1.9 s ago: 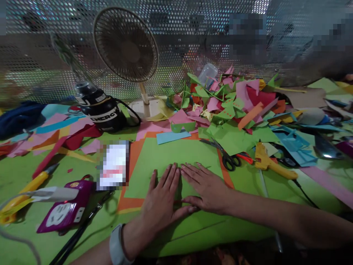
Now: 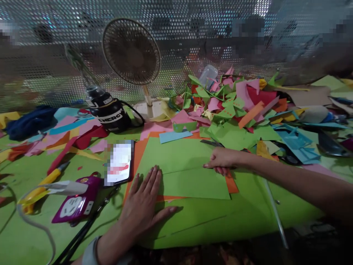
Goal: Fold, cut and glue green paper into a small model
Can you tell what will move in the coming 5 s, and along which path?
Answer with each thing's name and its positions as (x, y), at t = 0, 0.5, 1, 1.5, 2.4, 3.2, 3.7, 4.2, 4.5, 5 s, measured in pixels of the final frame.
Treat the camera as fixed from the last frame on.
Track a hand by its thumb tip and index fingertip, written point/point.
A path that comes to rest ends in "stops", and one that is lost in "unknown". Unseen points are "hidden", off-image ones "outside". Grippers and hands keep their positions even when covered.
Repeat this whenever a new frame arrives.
left hand: (174, 209)/(163, 171) (175, 206)/(164, 171) (180, 170)/(171, 180) (181, 173)/(162, 182) (170, 174)/(173, 170) (177, 173)/(180, 171) (177, 171)/(178, 174) (180, 177)/(181, 168) (201, 201)/(190, 166) (202, 201)/(190, 167)
right hand: (201, 168)/(216, 172) (189, 167)/(205, 169) (183, 172)/(201, 173) (182, 172)/(201, 173) (190, 170)/(194, 164) (191, 170)/(199, 167) (190, 171)/(192, 170) (191, 167)/(193, 169) (191, 166)/(194, 168) (196, 165)/(199, 168)

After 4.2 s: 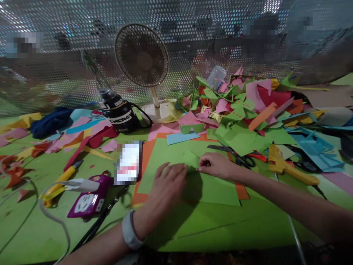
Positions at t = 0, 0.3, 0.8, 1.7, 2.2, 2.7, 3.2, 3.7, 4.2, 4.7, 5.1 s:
folded green paper: (189, 162) (186, 163) (193, 163) (195, 167) (195, 166) (193, 165) (195, 163) (195, 163) (196, 163) (196, 164) (188, 166)
left hand: (187, 180)/(189, 170) (209, 206)/(198, 168) (210, 206)/(197, 169) (207, 202)/(199, 166) (209, 203)/(197, 169) (207, 203)/(201, 168) (208, 205)/(202, 169) (212, 203)/(201, 169) (215, 206)/(201, 169) (213, 208)/(200, 169) (186, 213)/(176, 170)
right hand: (199, 170)/(201, 171) (199, 169)/(201, 171) (204, 168)/(206, 170) (199, 193)/(199, 170) (210, 179)/(204, 173) (211, 168)/(213, 169) (213, 168)/(218, 171) (213, 168)/(217, 168) (217, 170)/(212, 161) (201, 203)/(200, 166) (201, 203)/(199, 166)

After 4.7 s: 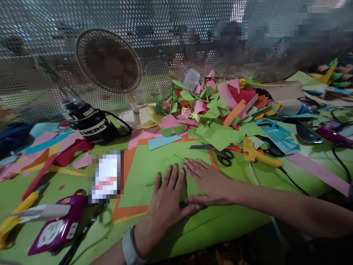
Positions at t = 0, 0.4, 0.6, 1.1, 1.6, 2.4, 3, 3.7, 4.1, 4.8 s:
folded green paper: (179, 165) (171, 169) (174, 169) (167, 171) (174, 170) (170, 170) (163, 174) (168, 176) (169, 165) (167, 169)
left hand: (199, 205)/(184, 170) (173, 216)/(158, 175) (172, 217)/(157, 176) (173, 216)/(158, 175) (173, 217)/(158, 176) (169, 177)/(158, 184) (154, 186)/(132, 200) (177, 198)/(163, 212) (167, 155)/(162, 166) (168, 156)/(163, 163)
right hand: (186, 203)/(183, 166) (186, 203)/(183, 167) (190, 201)/(188, 166) (164, 181)/(177, 182) (192, 175)/(206, 176) (176, 178)/(187, 177) (175, 179)/(188, 178) (179, 179)/(182, 173) (169, 167)/(176, 168) (179, 180)/(165, 182)

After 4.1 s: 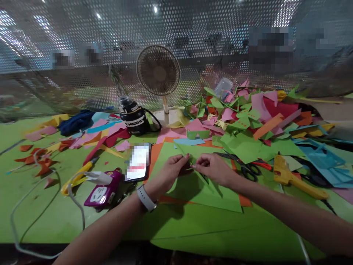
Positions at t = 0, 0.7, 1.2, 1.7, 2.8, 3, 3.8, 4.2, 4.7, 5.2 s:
folded green paper: (193, 165) (191, 168) (191, 162) (199, 161) (196, 157) stops
left hand: (194, 155)/(186, 164) (194, 156)/(187, 162) (194, 156)/(191, 165) (199, 164)/(198, 167) (191, 156)/(191, 161) (193, 157)/(188, 161) (193, 157)/(188, 166) stops
right hand: (192, 167)/(198, 170) (200, 182)/(187, 180) (198, 172)/(192, 174) (196, 167)/(198, 160) (195, 162)/(194, 160) (196, 162)/(195, 160) (197, 154)/(202, 163) (198, 153)/(204, 163) (204, 149)/(204, 161) (196, 162)/(202, 170)

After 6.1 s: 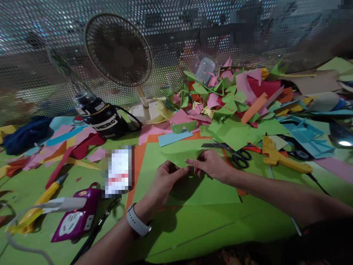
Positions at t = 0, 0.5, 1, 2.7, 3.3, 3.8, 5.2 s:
folded green paper: (181, 155) (182, 155) (178, 153) (172, 154) (169, 154) (167, 152) (166, 151)
black scissors: (234, 155) (234, 155) (234, 155) (234, 155) (237, 155) (225, 167) (197, 176)
left hand: (192, 167)/(181, 169) (190, 169)/(183, 165) (180, 167)/(176, 161) (177, 160)/(177, 164) (175, 160)/(175, 162) (172, 160)/(172, 161) (168, 156)/(167, 163)
right hand: (182, 164)/(192, 169) (183, 161)/(193, 170) (193, 143)/(196, 157) (352, 44)/(309, 66) (241, 161)/(241, 157) (223, 175)/(224, 169) (192, 184)/(202, 183)

